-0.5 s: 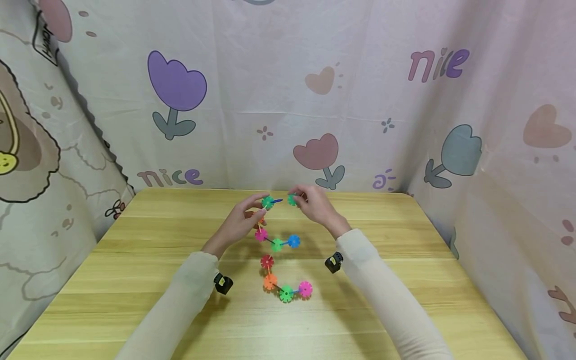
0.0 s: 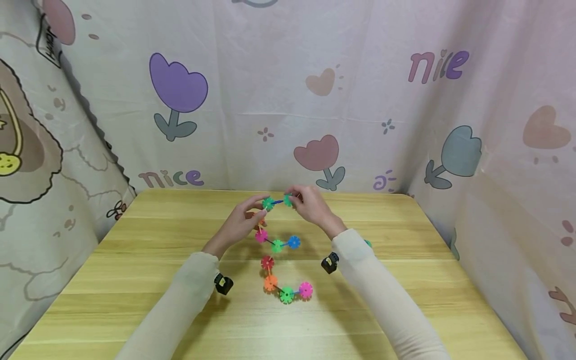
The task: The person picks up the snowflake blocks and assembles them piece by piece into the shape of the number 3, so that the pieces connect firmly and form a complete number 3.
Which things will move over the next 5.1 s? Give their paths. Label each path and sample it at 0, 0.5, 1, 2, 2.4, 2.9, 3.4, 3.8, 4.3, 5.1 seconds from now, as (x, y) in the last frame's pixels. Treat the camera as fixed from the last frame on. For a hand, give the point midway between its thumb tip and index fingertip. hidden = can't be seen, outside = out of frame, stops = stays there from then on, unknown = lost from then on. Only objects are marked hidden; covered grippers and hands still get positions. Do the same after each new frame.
dark blue snowflake block: (362, 243) (362, 243) (362, 243) (362, 243) (362, 243) (362, 243) (362, 243) (359, 242) (359, 240) (342, 230)
right hand: (281, 196) (280, 198) (279, 199) (278, 199) (278, 202) (313, 211) (351, 236) (356, 246) (356, 244) (335, 231)

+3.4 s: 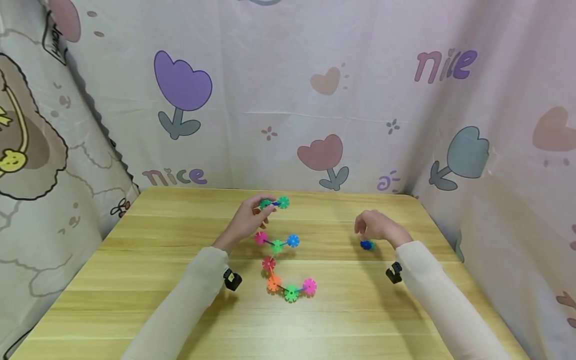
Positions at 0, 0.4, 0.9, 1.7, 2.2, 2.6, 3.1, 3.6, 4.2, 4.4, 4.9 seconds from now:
dark blue snowflake block: (365, 244) (364, 243) (363, 241) (346, 231) (323, 216) (312, 210) (300, 209) (294, 207) (292, 205) stops
right hand: (354, 237) (360, 247) (359, 244) (338, 231) (318, 217) (306, 212) (294, 212) (288, 211) (287, 209) stops

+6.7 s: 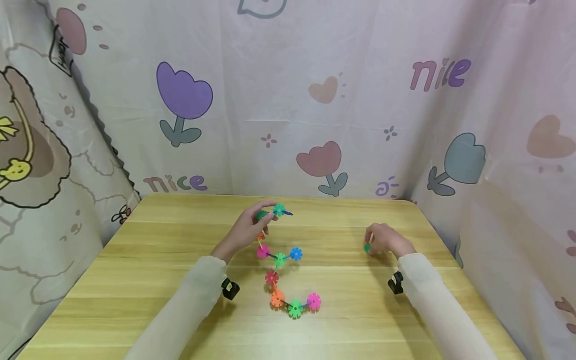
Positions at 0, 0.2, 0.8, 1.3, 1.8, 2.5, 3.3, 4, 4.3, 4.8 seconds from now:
green snowflake block: (368, 247) (368, 247) (367, 245) (355, 238) (337, 230) (319, 221) (299, 217) stops
right hand: (365, 251) (365, 251) (364, 250) (350, 236) (332, 229) (313, 220) (294, 215) (291, 212) stops

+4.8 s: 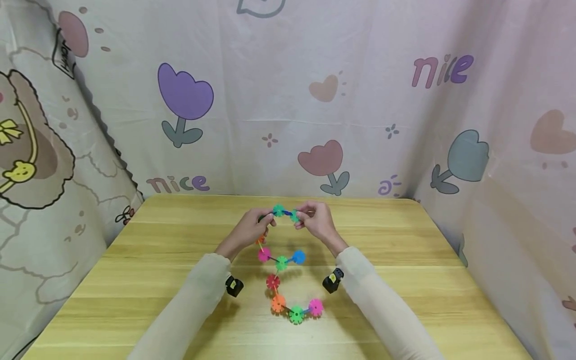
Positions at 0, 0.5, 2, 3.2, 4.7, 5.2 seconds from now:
green snowflake block: (279, 211) (277, 212) (277, 211) (277, 212) (279, 210) (267, 208)
dark blue snowflake block: (287, 213) (286, 213) (286, 212) (286, 213) (288, 211) (276, 209)
green snowflake block: (295, 216) (294, 215) (295, 214) (294, 216) (295, 213) (284, 211)
left hand: (270, 216) (267, 217) (267, 219) (267, 220) (270, 223) (254, 234)

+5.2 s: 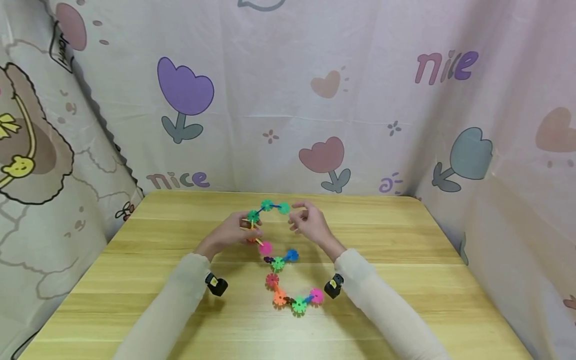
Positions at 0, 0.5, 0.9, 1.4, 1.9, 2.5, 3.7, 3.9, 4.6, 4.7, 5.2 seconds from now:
green snowflake block: (267, 205) (256, 208) stops
dark blue snowflake block: (276, 206) (264, 208) stops
green snowflake block: (284, 208) (272, 209) stops
right hand: (284, 213) (269, 260) (266, 264) (267, 260) stops

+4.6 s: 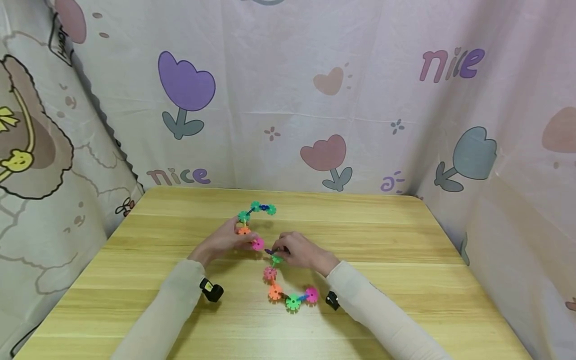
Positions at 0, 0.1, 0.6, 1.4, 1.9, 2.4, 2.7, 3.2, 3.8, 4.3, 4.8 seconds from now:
green snowflake block: (256, 206) (257, 207) (254, 208) (260, 207) (264, 205) (265, 206) (262, 207) (259, 207) (259, 207) (262, 206) (267, 207)

